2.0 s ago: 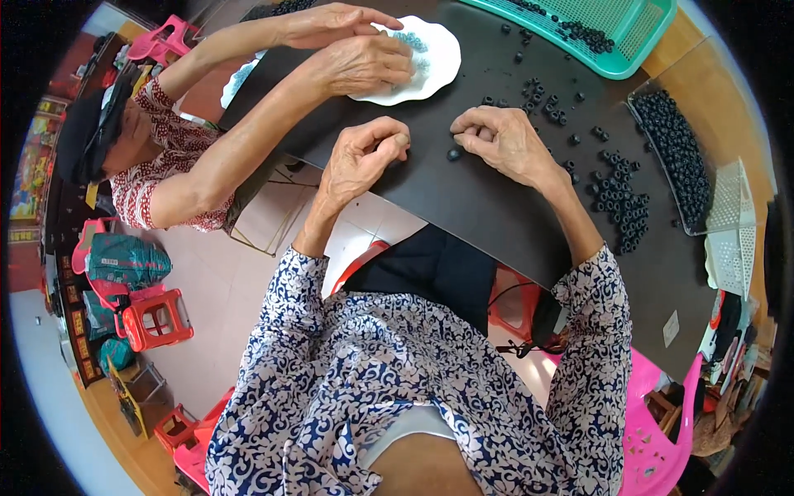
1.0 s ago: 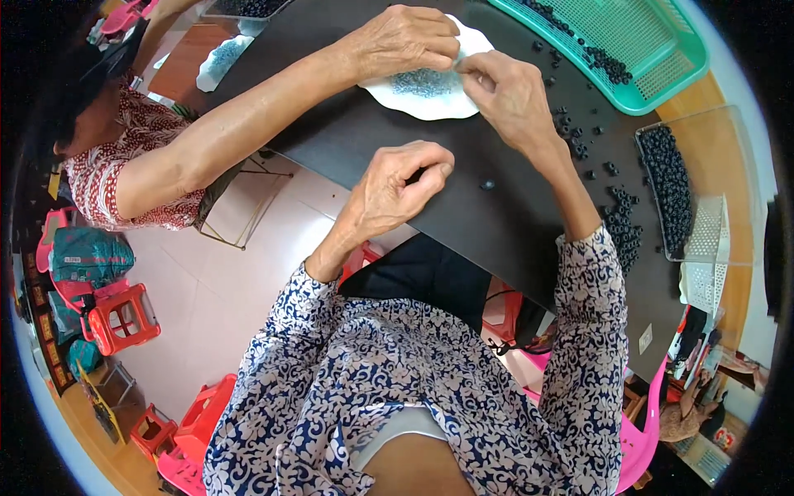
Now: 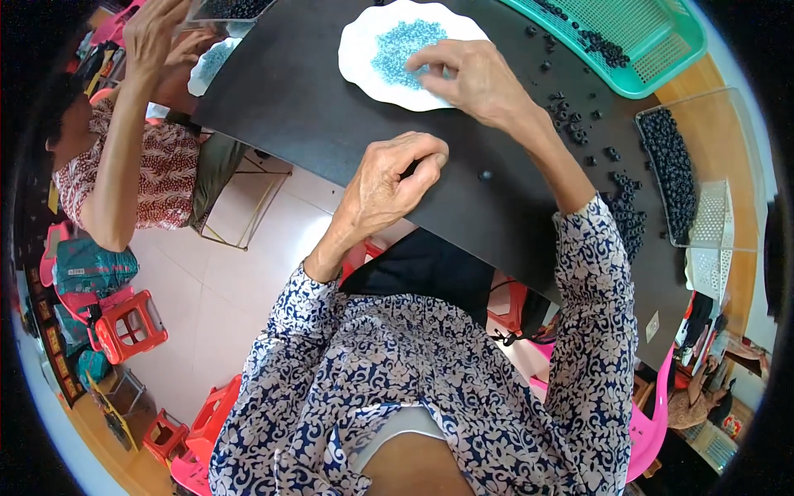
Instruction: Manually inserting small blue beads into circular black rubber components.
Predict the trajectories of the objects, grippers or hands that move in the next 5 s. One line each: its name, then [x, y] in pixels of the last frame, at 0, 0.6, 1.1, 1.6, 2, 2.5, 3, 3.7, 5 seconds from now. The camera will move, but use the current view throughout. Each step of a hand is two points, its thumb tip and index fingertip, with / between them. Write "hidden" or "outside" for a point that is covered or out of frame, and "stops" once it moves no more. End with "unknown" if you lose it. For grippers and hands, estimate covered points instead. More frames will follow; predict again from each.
black rubber ring component: [485, 175] [485, 175] [485, 175] [492, 164] [490, 163] [496, 164] [503, 165] [505, 172] [481, 183]
left hand: [439, 158]/[440, 158] [431, 157]/[434, 157] [434, 158]/[436, 159] [474, 169]/[472, 165] [483, 167]/[492, 157] [484, 158]/[504, 168] [481, 150]/[506, 165] [488, 159]/[501, 169] [479, 192]/[477, 180]
right hand: [435, 70]/[430, 59] [500, 153]/[500, 143] [500, 189]/[504, 163] [497, 179]/[500, 157] [494, 177]/[505, 156] [494, 177]/[504, 153] [503, 179]/[505, 152] [500, 182]/[502, 157] [460, 60]/[452, 53]

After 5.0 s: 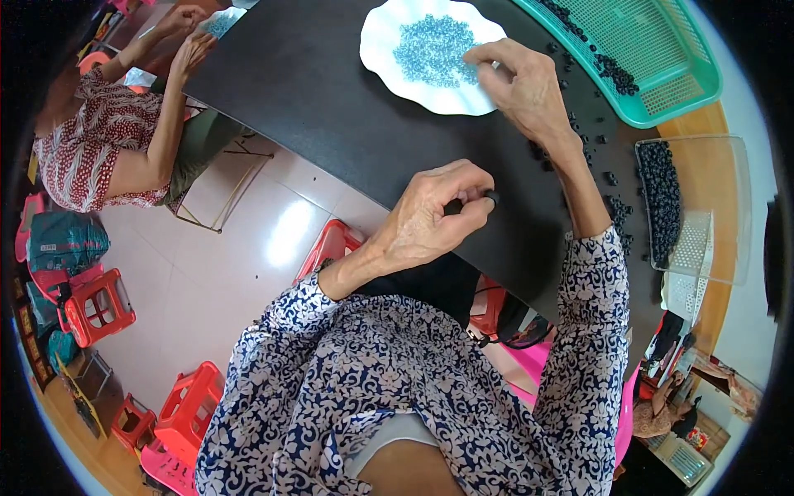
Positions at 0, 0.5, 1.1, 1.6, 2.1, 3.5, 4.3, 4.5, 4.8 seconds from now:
black rubber ring component: [490, 197] [468, 205] [455, 213] [445, 156] [492, 176] [482, 180] [479, 189] [481, 193] [482, 201]
small blue bead: hidden hidden [417, 71] [468, 117] [500, 174] hidden hidden hidden hidden
left hand: [487, 206]/[486, 193] [467, 216]/[466, 201] [451, 223]/[452, 207] [440, 157]/[455, 157] [486, 172]/[493, 180] [477, 180]/[482, 183] [474, 187]/[477, 192] [476, 192]/[480, 197] [479, 201]/[480, 204]
right hand: [483, 67]/[474, 58] [465, 66]/[455, 58] [426, 69]/[425, 58] [482, 127]/[477, 112] [508, 186]/[505, 167] [495, 187]/[490, 174] [581, 141]/[580, 128] [564, 124]/[563, 113] [562, 140]/[562, 124]

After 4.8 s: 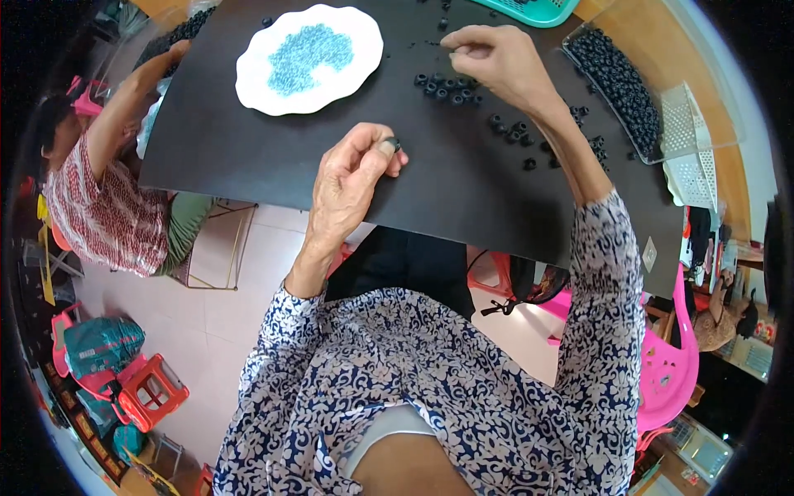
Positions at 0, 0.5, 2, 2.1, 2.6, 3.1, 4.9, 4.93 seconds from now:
black rubber ring component: [392, 144] [400, 138] [404, 133] [403, 132] [404, 133] [411, 142] [405, 136] [408, 136]
tiny black plug: [439, 45] [421, 133] [414, 138] [413, 137] [413, 139] hidden hidden hidden
left hand: [389, 144]/[396, 149] [394, 139]/[403, 144] [399, 135]/[408, 128] [399, 134]/[409, 128] [397, 133]/[408, 130] [399, 136]/[421, 142] stops
right hand: [460, 64]/[456, 52] [434, 142]/[426, 123] [423, 150]/[418, 133] [422, 150]/[420, 134] [424, 152]/[423, 136] [420, 162]/[404, 127] [411, 153]/[399, 124] [412, 153]/[400, 124]

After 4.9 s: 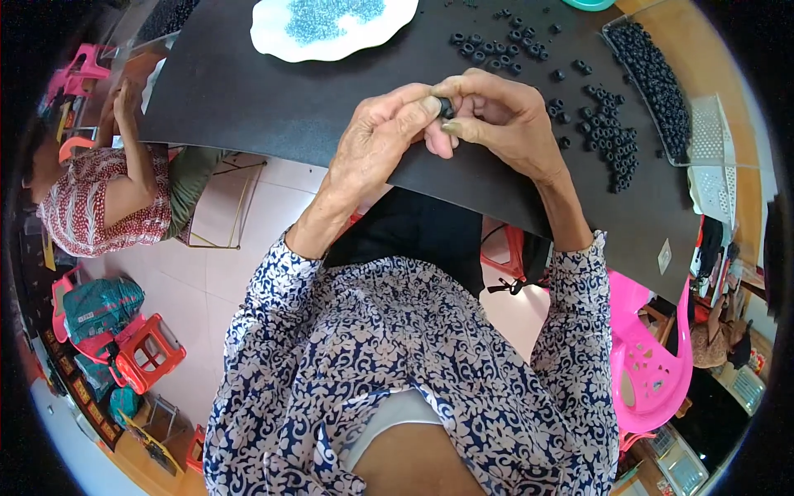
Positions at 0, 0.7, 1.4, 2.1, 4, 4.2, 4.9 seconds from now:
black rubber ring component: [444, 108] [418, 141] hidden hidden hidden hidden hidden
black rubber ring component: hidden [673, 177] [647, 142] hidden hidden hidden hidden
black rubber ring component: hidden [601, 57] [601, 57] [601, 57] [601, 57] [581, 52] [600, 57]
left hand: [432, 101]/[455, 116] [391, 115]/[411, 122] [400, 130]/[409, 124] [396, 135]/[405, 131] [397, 140]/[408, 136] stops
right hand: [448, 127]/[436, 94] [417, 157]/[419, 139] [643, 142]/[650, 141] [626, 74]/[628, 68] [582, 55]/[592, 46] [581, 59]/[583, 46] [601, 60]/[599, 59]

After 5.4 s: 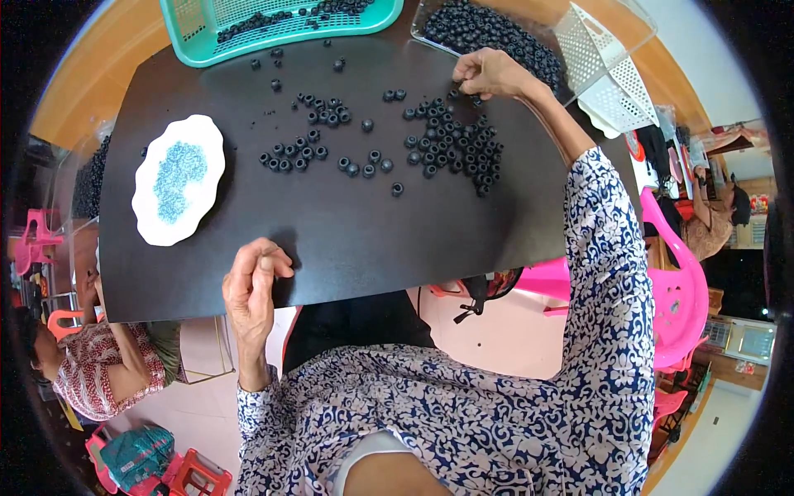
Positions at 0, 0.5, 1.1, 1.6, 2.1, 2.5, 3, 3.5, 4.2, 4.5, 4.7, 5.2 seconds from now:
black rubber ring component: [367, 125] [367, 125] [367, 125] [367, 125] [367, 125] [367, 125] [367, 125] [367, 125] [367, 125] [367, 125] [365, 112] [267, 142]
black rubber ring component: [339, 64] [339, 64] [339, 64] [339, 64] [380, 55] hidden hidden hidden hidden hidden hidden hidden
left hand: [268, 257]/[276, 246] [268, 254]/[279, 247] [273, 257]/[282, 244] [277, 265]/[283, 249] [282, 268]/[286, 252] [278, 264]/[283, 248] [276, 263]/[285, 251] [273, 261]/[281, 248] [288, 238]/[296, 225] [290, 240]/[295, 228] unknown
right hand: [465, 87]/[460, 80] [487, 43]/[489, 39] [477, 103]/[478, 92] [360, 53]/[347, 46] [391, 47]/[385, 46] [474, 19]/[469, 10] [349, 91]/[339, 84] [383, 83]/[378, 74] [390, 76]/[389, 68] [382, 95]/[374, 86] [386, 110]/[376, 98] [312, 152]/[295, 137]

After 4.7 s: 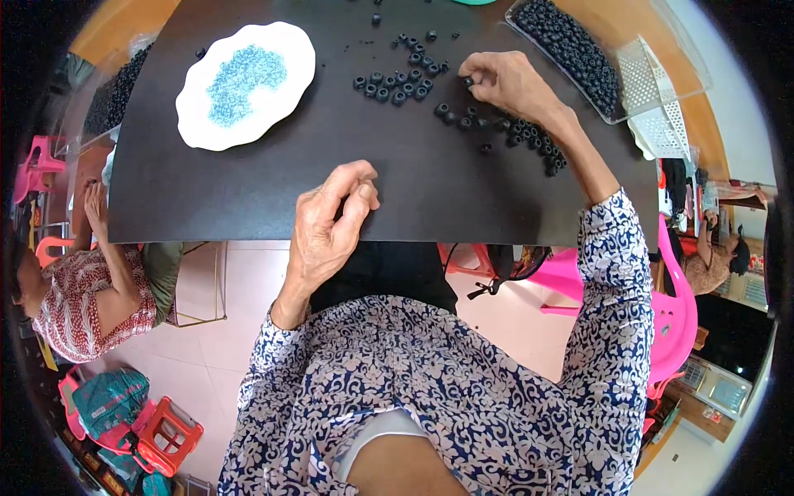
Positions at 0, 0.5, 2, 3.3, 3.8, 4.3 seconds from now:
black rubber ring component: [468, 82] [394, 83] [313, 169] [394, 233] [386, 238] [378, 242]
right hand: [475, 83]/[467, 68] [416, 107]/[399, 84] [315, 27]/[301, 21] [316, 55]/[308, 47] [305, 41]/[300, 26] [300, 62]/[295, 48]

